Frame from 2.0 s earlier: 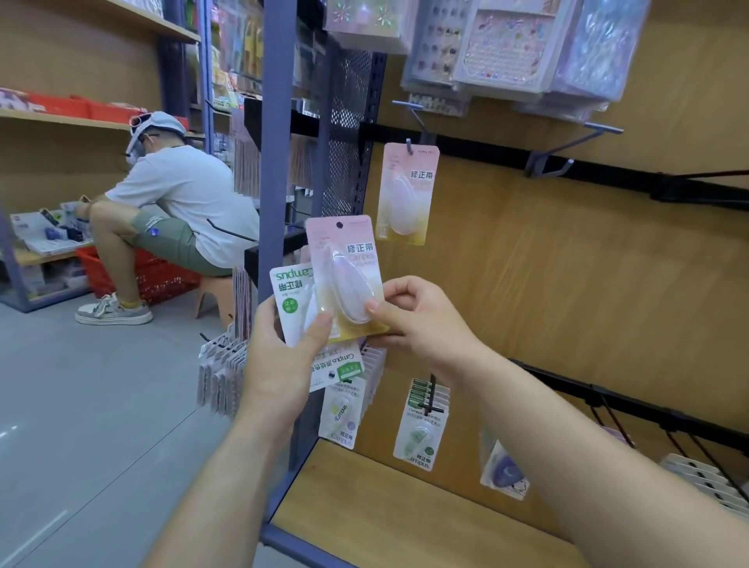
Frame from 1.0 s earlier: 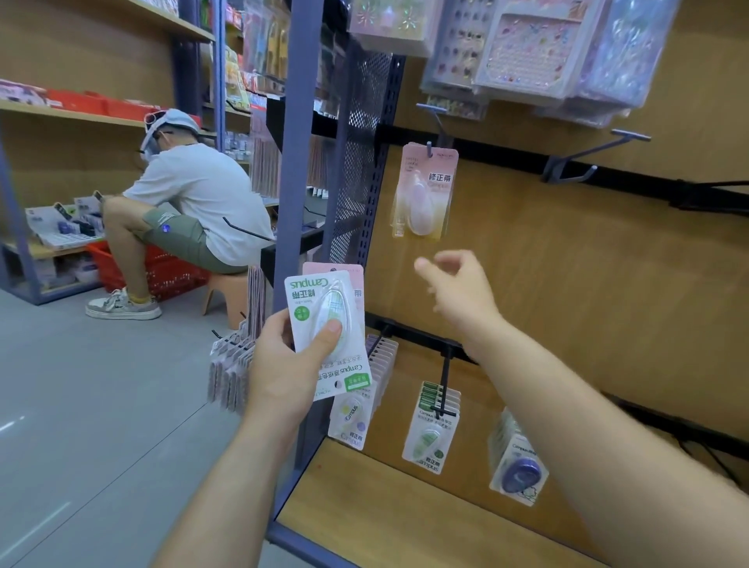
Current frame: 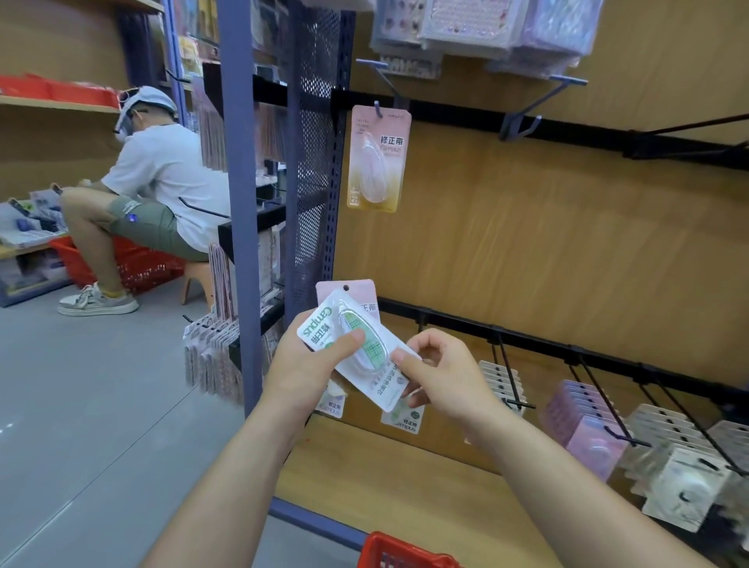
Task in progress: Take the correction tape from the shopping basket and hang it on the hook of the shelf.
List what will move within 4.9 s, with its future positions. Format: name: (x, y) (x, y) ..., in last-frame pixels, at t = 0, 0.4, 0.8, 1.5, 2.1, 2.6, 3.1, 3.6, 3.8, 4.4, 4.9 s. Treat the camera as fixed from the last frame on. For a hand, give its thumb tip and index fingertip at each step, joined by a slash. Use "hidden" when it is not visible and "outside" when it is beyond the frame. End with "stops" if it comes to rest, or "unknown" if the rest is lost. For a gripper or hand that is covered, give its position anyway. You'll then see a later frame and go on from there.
green Campus correction tape pack: (359, 348) (387, 358) (390, 358) (418, 427) (409, 416) (404, 406) stops
pink and yellow correction tape pack: (355, 299) (376, 320) (362, 334) (351, 402) (355, 404) (356, 404) (363, 341) (374, 164) (377, 154) (377, 165) (377, 165)
left hand: (365, 333)/(348, 315) (381, 369)/(374, 346) (405, 371)/(378, 350) (352, 411)/(356, 388) (357, 412)/(361, 390) (362, 409)/(360, 387) (359, 344)/(341, 323) (308, 298)/(295, 262) (302, 301)/(293, 268) (319, 317)/(315, 293) (434, 542)/(418, 495)
right hand: (394, 349)/(403, 358) (417, 331)/(420, 321) (414, 324)/(431, 324) (418, 422)/(427, 413) (411, 405)/(420, 402) (414, 410)/(436, 411) (368, 374)/(373, 355) (381, 186)/(386, 168) (386, 170)/(387, 156) (385, 199)/(418, 174) (466, 524)/(475, 502)

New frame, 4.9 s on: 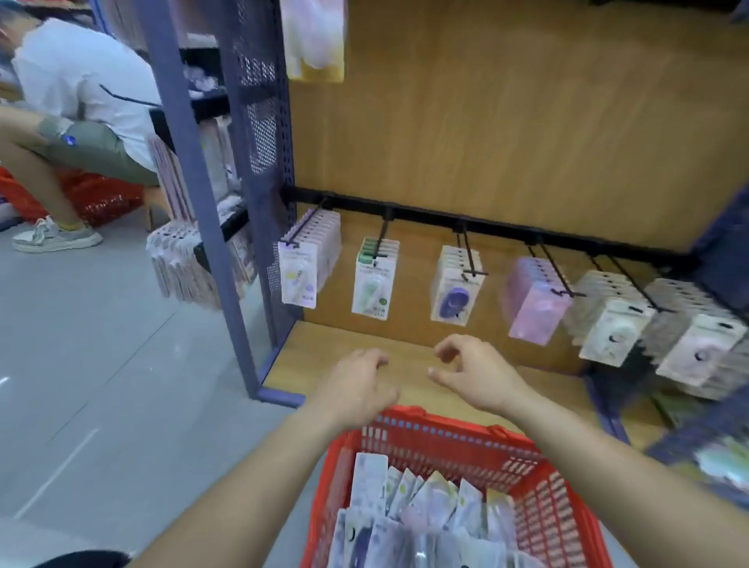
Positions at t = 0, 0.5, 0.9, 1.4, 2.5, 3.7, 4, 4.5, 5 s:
blue Campus correction tape pack: hidden hidden hidden hidden hidden (468, 502) (447, 500) (443, 501) (440, 513)
blue Campus correction tape pack: hidden hidden hidden hidden (393, 527) (403, 494) (406, 497) (411, 497) hidden
left hand: (397, 386)/(384, 357) (418, 539)/(397, 508) (411, 547)/(400, 517) (422, 563)/(405, 527) (396, 522)/(388, 496) (407, 489)/(404, 472) (419, 492)/(411, 473) (436, 484)/(418, 459) (454, 523)/(432, 478)
right hand: (425, 371)/(434, 357) (469, 541)/(474, 527) (445, 567)/(455, 547) (444, 553)/(447, 553) (416, 537)/(426, 505) (468, 477)/(465, 486) (455, 485)/(449, 490) (449, 487)/(448, 490) (444, 500)/(451, 463)

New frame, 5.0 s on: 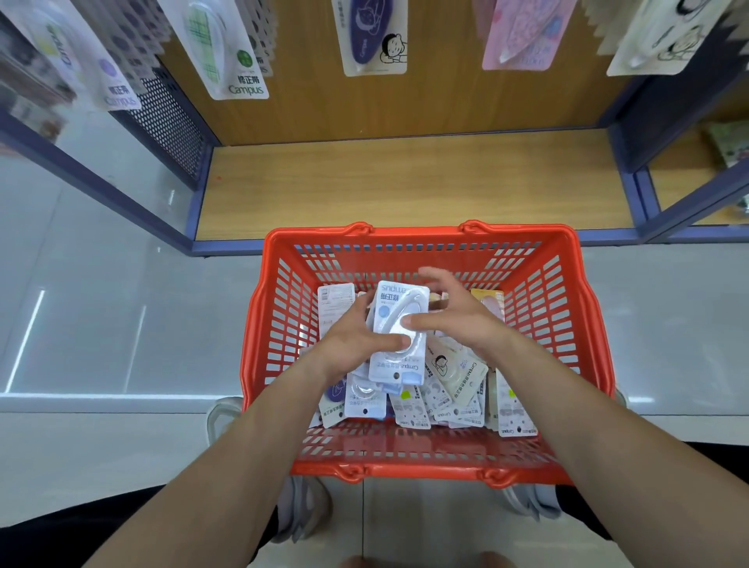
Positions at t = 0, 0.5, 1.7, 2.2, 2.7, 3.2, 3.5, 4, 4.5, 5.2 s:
blue Campus correction tape pack: (399, 333) (406, 335) (485, 317) (455, 305) (456, 332) (456, 333) (462, 308) (496, 262) (497, 305) (501, 286)
blue Campus correction tape pack: hidden hidden (511, 302) (483, 285) (479, 307) (478, 308) (425, 301) (433, 243) (420, 266) (443, 270)
blue Campus correction tape pack: hidden hidden hidden hidden (397, 346) (393, 352) (381, 306) (360, 231) (347, 254) (357, 254)
left hand: (412, 342)/(391, 297) (411, 341)/(387, 311) (408, 386)/(406, 351) (353, 309)/(336, 306) (391, 345)/(370, 360) (402, 366)/(380, 344) (400, 327)/(373, 304) (392, 259)/(350, 212) (384, 270)/(346, 238) (368, 252)/(328, 226)
right hand: (401, 320)/(412, 275) (414, 335)/(418, 305) (471, 321)/(474, 305) (439, 307)/(445, 292) (437, 328)/(446, 315) (440, 333)/(443, 315) (442, 305)/(450, 282) (497, 260)/(452, 230) (497, 306)/(465, 248) (490, 280)/(476, 251)

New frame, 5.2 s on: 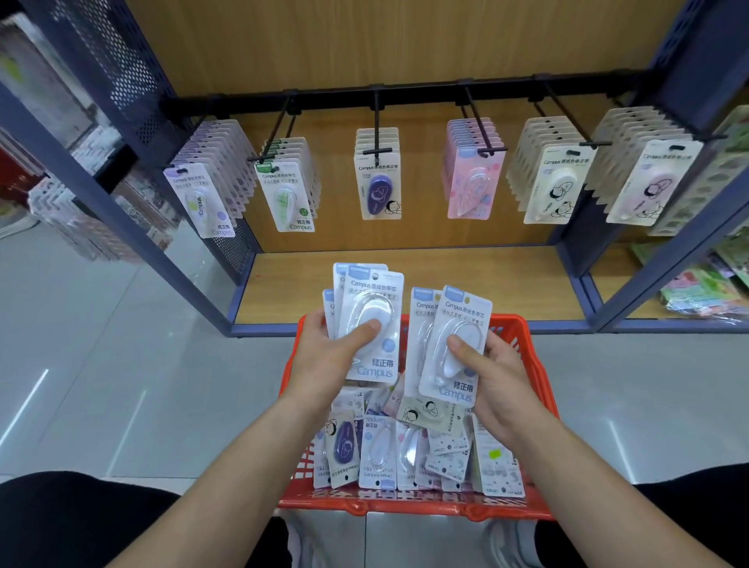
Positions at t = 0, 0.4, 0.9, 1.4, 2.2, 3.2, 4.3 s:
blue Campus correction tape pack: (455, 345) (447, 343) (446, 350) (462, 286) hidden hidden hidden
blue Campus correction tape pack: (421, 336) (417, 329) (411, 349) (398, 290) (125, 18) (152, 49) outside
blue Campus correction tape pack: (371, 326) (375, 333) (379, 332) (348, 275) (41, 30) (86, 55) (76, 28)
blue Campus correction tape pack: (342, 293) (346, 300) (345, 296) (306, 247) outside outside outside
blue Campus correction tape pack: (328, 314) (335, 320) (336, 331) (338, 344) (124, 146) (145, 159) (134, 140)
left hand: (378, 324)/(354, 310) (384, 336)/(372, 320) (383, 334)/(377, 316) (351, 274)/(346, 259) (47, 21)/(67, 10) (103, 51)/(104, 37) (94, 25)/(99, 15)
right hand: (446, 340)/(443, 326) (437, 336)/(438, 319) (441, 342)/(432, 323) (460, 274)/(464, 268) outside outside outside

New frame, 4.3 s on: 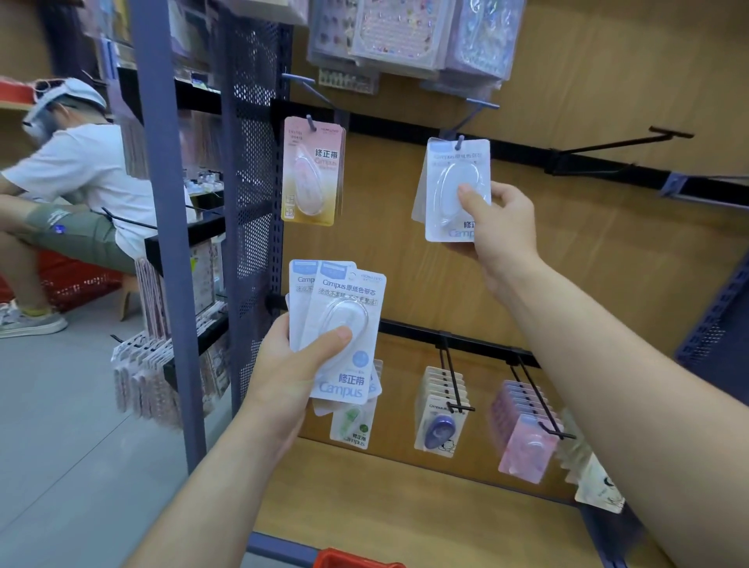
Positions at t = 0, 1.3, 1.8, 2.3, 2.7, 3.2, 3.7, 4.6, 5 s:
blue Campus correction tape pack: (458, 191) (450, 165) hidden hidden hidden hidden hidden hidden hidden
blue Campus correction tape pack: (344, 334) (443, 238) (453, 191) (417, 181) (417, 181) hidden hidden hidden hidden
blue Campus correction tape pack: (302, 302) (327, 318) (337, 317) (358, 331) (412, 271) (450, 191) (454, 199) (454, 199) hidden
blue Campus correction tape pack: (334, 404) (343, 392) (343, 392) (314, 329) (339, 345) (346, 334) (432, 202) (442, 190) (442, 190)
left hand: (352, 331)/(342, 312) (335, 319)/(327, 305) (343, 322)/(331, 304) (370, 338)/(342, 318) (343, 332)/(340, 312) (353, 328)/(339, 300) (435, 195)/(433, 165) (434, 230)/(394, 204) (446, 534)/(424, 482)
right hand: (463, 187)/(467, 186) (444, 247)/(445, 233) (461, 192)/(451, 189) (389, 311)/(382, 316) (424, 277)/(417, 267) (466, 182)/(451, 187) (501, 252)/(500, 252) (517, 337)/(517, 340) (526, 498)/(532, 495)

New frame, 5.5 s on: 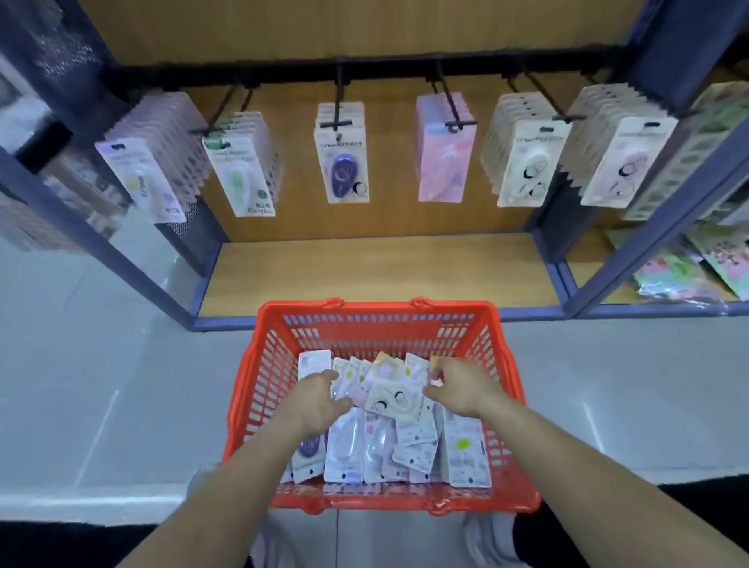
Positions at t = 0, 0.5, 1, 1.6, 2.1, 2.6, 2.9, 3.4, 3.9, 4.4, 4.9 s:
cream cartoon correction tape pack: (394, 399) (394, 399) (394, 389) (410, 374) (387, 372) (408, 352) (408, 334) (396, 323) (407, 348) (394, 357) (401, 337)
pink and yellow correction tape pack: (383, 371) (383, 371) (383, 371) (384, 370) (344, 373) (337, 376) (342, 377) (313, 351) (321, 342) (325, 347) (324, 320)
white correction tape pack with printed back: (417, 426) (417, 426) (417, 426) (417, 415) (400, 409) (417, 389) (403, 378) (353, 359) (357, 376) (363, 396) (363, 346)
left hand: (350, 396)/(333, 369) (379, 401)/(355, 378) (376, 395)/(364, 382) (395, 387)/(374, 375) (342, 381)/(331, 362) (334, 381)/(317, 368) (334, 374)/(332, 361) (355, 359)/(340, 338) (354, 376)/(342, 349) (357, 385)/(349, 352) (344, 345)/(341, 323)
right hand: (426, 389)/(441, 390) (399, 403)/(420, 379) (393, 400)/(411, 378) (411, 385)/(435, 370) (390, 384)/(411, 365) (411, 369)/(428, 351) (408, 346)/(416, 330) (390, 320)/(407, 317) (409, 356)/(418, 335) (403, 369)/(413, 349) (405, 344)/(412, 333)

